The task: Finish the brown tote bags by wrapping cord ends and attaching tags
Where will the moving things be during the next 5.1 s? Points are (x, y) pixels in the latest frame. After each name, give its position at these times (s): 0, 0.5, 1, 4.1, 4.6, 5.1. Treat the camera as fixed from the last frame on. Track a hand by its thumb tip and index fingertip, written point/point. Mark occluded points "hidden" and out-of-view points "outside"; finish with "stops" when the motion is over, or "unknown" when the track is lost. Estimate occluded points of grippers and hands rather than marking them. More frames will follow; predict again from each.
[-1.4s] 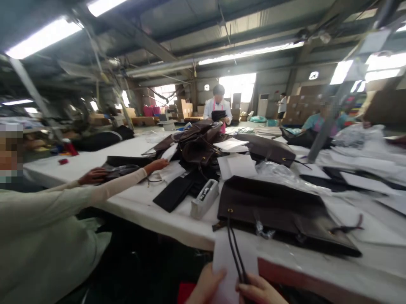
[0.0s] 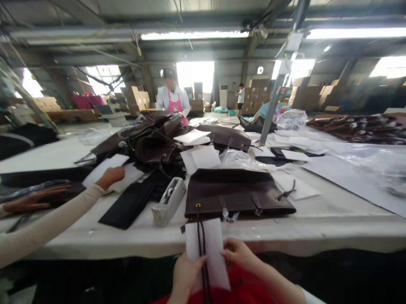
white foam wrapping sheet: (207, 253) (198, 250) (191, 247) hidden (207, 225) (211, 245)
dark brown drawstring cord: (203, 253) (200, 259) (192, 254) hidden (191, 217) (222, 280)
left hand: (204, 256)/(200, 254) (197, 249)/(199, 255) (193, 247)/(191, 248) unknown
right hand: (220, 251)/(222, 252) (200, 249)/(208, 243) (194, 243)/(203, 240) unknown

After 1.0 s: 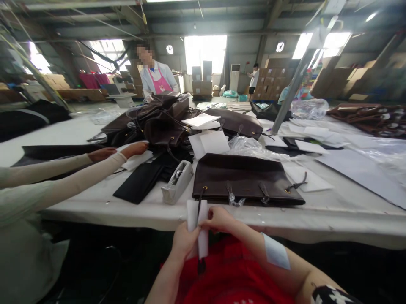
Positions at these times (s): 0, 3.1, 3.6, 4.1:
white foam wrapping sheet: (198, 226) hidden (213, 208) (217, 226)
dark brown drawstring cord: (199, 232) hidden (198, 199) (227, 257)

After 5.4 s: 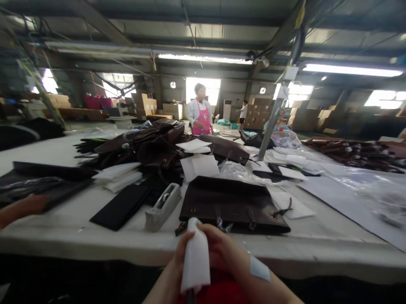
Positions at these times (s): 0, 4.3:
white foam wrapping sheet: (195, 258) (197, 271)
dark brown drawstring cord: (191, 295) outside
right hand: (202, 226)/(195, 238) (200, 248)/(212, 253)

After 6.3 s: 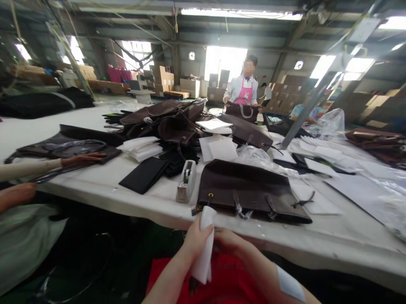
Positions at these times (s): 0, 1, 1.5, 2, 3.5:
white foam wrapping sheet: (205, 245) (207, 239) (202, 245) (194, 242) hidden
dark brown drawstring cord: (193, 283) hidden hidden (182, 276) hidden
left hand: (213, 225)/(208, 215) (214, 231)/(196, 212) (213, 236)/(201, 220) (186, 294)/(191, 230) unknown

